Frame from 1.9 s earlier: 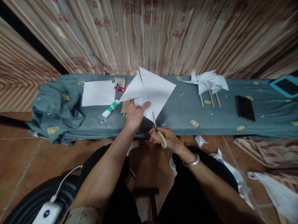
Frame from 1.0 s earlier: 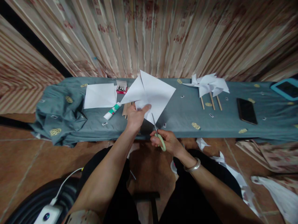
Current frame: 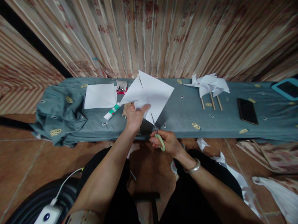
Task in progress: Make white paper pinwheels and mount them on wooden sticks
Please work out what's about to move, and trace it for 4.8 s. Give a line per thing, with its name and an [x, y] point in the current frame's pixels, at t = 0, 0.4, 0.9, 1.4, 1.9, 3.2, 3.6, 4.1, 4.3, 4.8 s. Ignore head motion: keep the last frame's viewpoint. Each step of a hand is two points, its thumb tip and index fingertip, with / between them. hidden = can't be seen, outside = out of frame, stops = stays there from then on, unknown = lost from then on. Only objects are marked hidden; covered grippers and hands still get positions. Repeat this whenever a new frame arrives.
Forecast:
white paper square with diagonal cuts: [148, 95] [148, 95] [153, 99] [153, 99] [155, 100] [158, 102] [156, 102] [150, 98] [147, 96] [157, 111]
scissors with light green handles: [157, 133] [158, 132] [159, 130] [159, 130] [160, 129] [161, 128] [161, 128] [161, 131] [168, 131] [188, 113]
left hand: [150, 105]/[146, 103] [150, 106]/[147, 104] [154, 110]/[150, 106] [155, 110]/[150, 106] [156, 111]/[152, 107] [158, 114]/[153, 111] [157, 114]/[153, 110] [151, 109]/[147, 106] [148, 108]/[143, 105] [155, 121]/[152, 115]
right hand: [148, 140]/[151, 139] [149, 139]/[152, 138] [151, 135]/[151, 134] [151, 135]/[152, 134] [151, 133]/[153, 133] [152, 132]/[154, 134] [152, 131]/[154, 135] [154, 136]/[154, 138] [162, 134]/[161, 137] [177, 118]/[177, 115]

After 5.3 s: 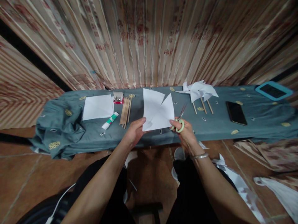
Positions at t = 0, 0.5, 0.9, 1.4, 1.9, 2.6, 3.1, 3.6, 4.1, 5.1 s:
white paper square with diagonal cuts: [158, 111] [147, 108] [138, 103] [143, 105] [143, 106] [143, 106] [144, 107] [144, 107] [145, 109] [146, 110]
scissors with light green handles: [180, 118] [167, 119] [163, 133] [161, 137] [161, 138] [160, 137] stops
left hand: [147, 119]/[151, 120] [149, 114]/[145, 111] [134, 110]/[132, 105] [139, 112]/[142, 107] [139, 112]/[141, 107] [138, 112]/[139, 107] [139, 114]/[140, 107] [140, 114]/[140, 108] [141, 115]/[143, 110] [142, 116]/[144, 112]
right hand: [169, 120]/[172, 121] [157, 121]/[161, 121] [157, 137]/[154, 137] [156, 143]/[154, 143] [156, 143]/[154, 145] [154, 145]/[154, 144] [153, 144]/[154, 144] stops

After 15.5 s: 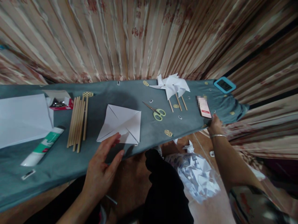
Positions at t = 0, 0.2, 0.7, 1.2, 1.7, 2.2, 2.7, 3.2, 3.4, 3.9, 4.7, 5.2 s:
white paper square with diagonal cuts: [121, 124] [121, 124] [121, 124] [122, 125] [123, 125] [120, 124] [115, 129] [116, 127] [116, 127] [116, 127] [116, 127] [120, 124]
green and white glue stick: [44, 146] [44, 146] [44, 146] [44, 146] [44, 146] [44, 146] [44, 150] [69, 152] [97, 156] [134, 130] [138, 117] [133, 115]
white glue stick cap: [31, 159] [31, 159] [31, 159] [31, 159] [31, 159] [31, 159] [32, 163] [52, 168] [81, 169] [61, 156] [46, 148] [46, 148]
left hand: [122, 150]/[120, 135] [119, 150]/[117, 135] [106, 149]/[105, 134] [108, 144]/[110, 131] [111, 142]/[116, 137] [118, 147]/[121, 140] [47, 159]/[32, 148] [59, 167]/[64, 155] [90, 169]/[93, 157] [71, 157]/[70, 145] [95, 150]/[96, 133] [127, 151]/[129, 135]

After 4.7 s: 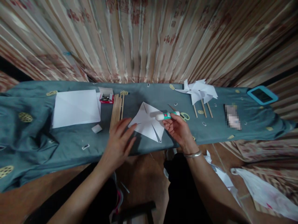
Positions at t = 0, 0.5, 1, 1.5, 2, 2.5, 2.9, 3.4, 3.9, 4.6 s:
green and white glue stick: [168, 116] [162, 113] [159, 114] [157, 113] stops
left hand: [133, 137]/[137, 124] [152, 144]/[156, 131] stops
right hand: [169, 113]/[169, 115] [160, 113]/[161, 116] [156, 114]/[158, 116] [153, 114]/[156, 115] [149, 116]/[153, 116] [150, 117]/[154, 117] [152, 117]/[155, 116] [152, 115]/[155, 113] [151, 115]/[154, 113] [150, 117]/[154, 116]

